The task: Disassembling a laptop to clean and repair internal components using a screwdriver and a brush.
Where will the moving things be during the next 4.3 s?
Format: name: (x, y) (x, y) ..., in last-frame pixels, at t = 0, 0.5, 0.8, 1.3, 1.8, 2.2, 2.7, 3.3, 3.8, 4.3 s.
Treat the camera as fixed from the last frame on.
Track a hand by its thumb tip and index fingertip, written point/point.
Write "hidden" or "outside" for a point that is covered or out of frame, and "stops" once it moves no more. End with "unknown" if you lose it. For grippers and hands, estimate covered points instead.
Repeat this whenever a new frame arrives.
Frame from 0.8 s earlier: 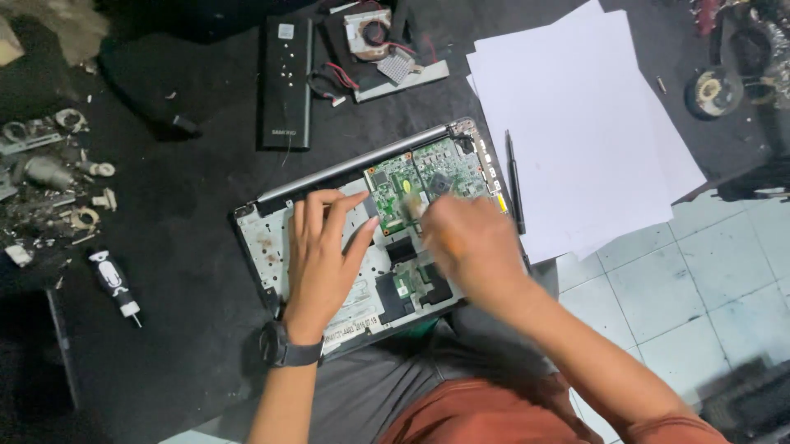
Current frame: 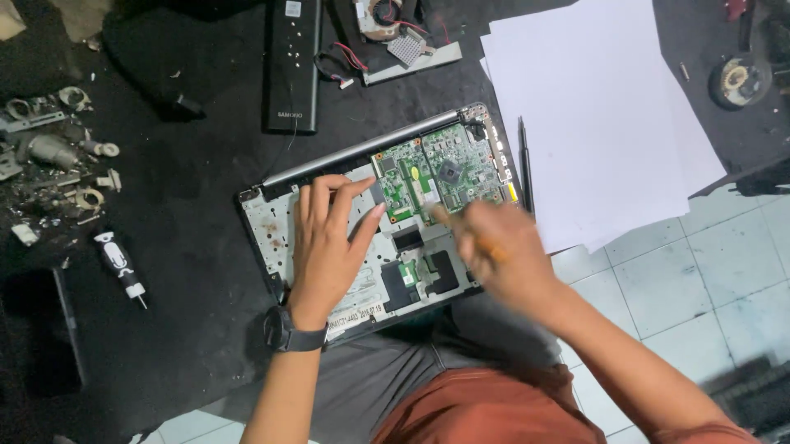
small orange-handled cleaning brush: (475, 238) (504, 219) (562, 141) (554, 175) (534, 223) (551, 220) (527, 194) (674, 212) (661, 194) (550, 176)
right hand: (463, 226)/(471, 237) (492, 207)/(494, 223) (542, 133)/(552, 150) (546, 161)/(542, 162) (532, 202)/(524, 198) (543, 211)/(534, 200) (519, 188)/(510, 184) (682, 200)/(668, 207) (675, 186)/(665, 189) (540, 184)/(537, 168)

